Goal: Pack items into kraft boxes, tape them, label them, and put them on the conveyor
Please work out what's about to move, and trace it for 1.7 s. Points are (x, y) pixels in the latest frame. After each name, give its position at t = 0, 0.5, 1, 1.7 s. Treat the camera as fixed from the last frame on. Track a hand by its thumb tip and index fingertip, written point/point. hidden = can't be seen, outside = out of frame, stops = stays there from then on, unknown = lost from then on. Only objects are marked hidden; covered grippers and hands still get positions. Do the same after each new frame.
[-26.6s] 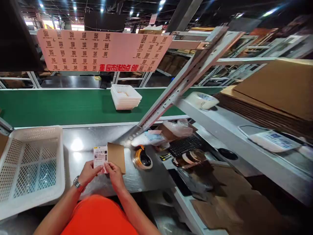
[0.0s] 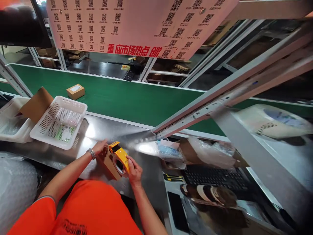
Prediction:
yellow tape dispenser: (120, 159) (116, 157) (115, 160) (145, 191)
right hand: (128, 159)/(124, 157) (119, 163)/(118, 157) (115, 166)/(116, 160) (144, 195)/(140, 185)

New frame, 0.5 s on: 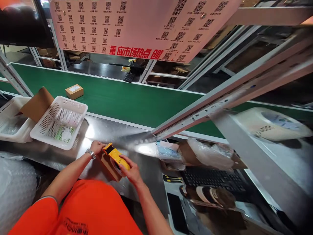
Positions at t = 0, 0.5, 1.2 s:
yellow tape dispenser: (116, 158) (115, 161) (145, 191)
right hand: (119, 164)/(119, 157) (116, 167)/(116, 160) (144, 196)/(140, 185)

